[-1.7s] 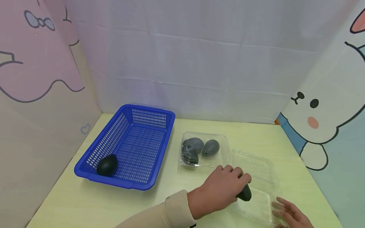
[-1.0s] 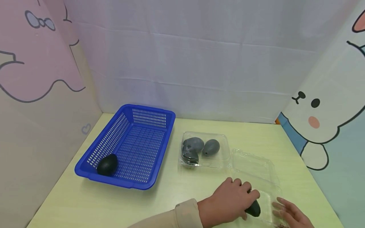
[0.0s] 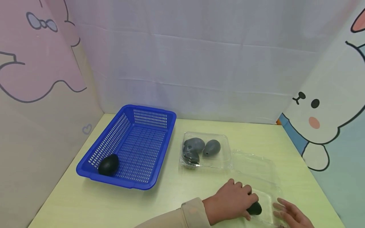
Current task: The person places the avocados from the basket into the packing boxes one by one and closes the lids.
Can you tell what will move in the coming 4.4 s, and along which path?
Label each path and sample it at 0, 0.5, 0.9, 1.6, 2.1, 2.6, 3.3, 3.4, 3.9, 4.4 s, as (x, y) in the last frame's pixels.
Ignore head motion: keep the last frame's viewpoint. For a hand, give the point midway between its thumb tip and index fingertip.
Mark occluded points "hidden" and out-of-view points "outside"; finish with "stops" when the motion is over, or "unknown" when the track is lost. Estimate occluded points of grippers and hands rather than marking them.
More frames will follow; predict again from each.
dark green avocado: (254, 208) (254, 207) (253, 204) (250, 194) stops
dark green avocado: (108, 165) (108, 165) (108, 165) (108, 165) (108, 165) (108, 165) (108, 165) (108, 165) (108, 165) (117, 161)
left hand: (253, 211) (252, 209) (251, 203) (219, 167) (193, 154) (161, 147) (134, 146) (132, 146) (124, 155) (117, 163)

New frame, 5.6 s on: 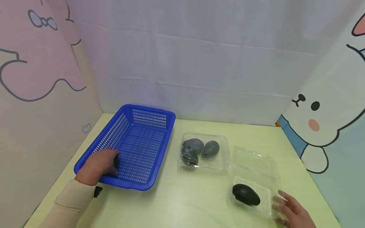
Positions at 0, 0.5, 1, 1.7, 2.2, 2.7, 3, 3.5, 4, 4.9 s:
dark green avocado: (115, 163) (118, 159) (128, 151) (170, 140) (203, 144) (228, 154) (239, 161) (251, 171) (259, 175) (257, 180)
left hand: (116, 164) (118, 161) (130, 152) (173, 140) (204, 146) (229, 154) (240, 162) (254, 173) (260, 180) (258, 181)

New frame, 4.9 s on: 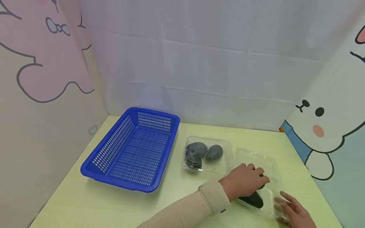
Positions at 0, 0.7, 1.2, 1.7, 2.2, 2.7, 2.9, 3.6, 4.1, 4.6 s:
dark green avocado: (261, 184) (267, 192) (265, 190) (262, 188) stops
left hand: (262, 185) (267, 191) (260, 188) (255, 182) (251, 174) (250, 171) (251, 170) (253, 161) (251, 153) (249, 147)
right hand: (279, 199) (279, 199) (279, 197) (283, 189) (285, 181) (281, 176) (282, 176) (289, 174) (294, 173) (297, 175)

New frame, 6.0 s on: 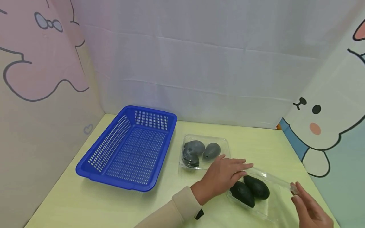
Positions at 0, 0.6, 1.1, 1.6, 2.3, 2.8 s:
left hand: (249, 169) (244, 182) (239, 189) (237, 193) (239, 196) (236, 188)

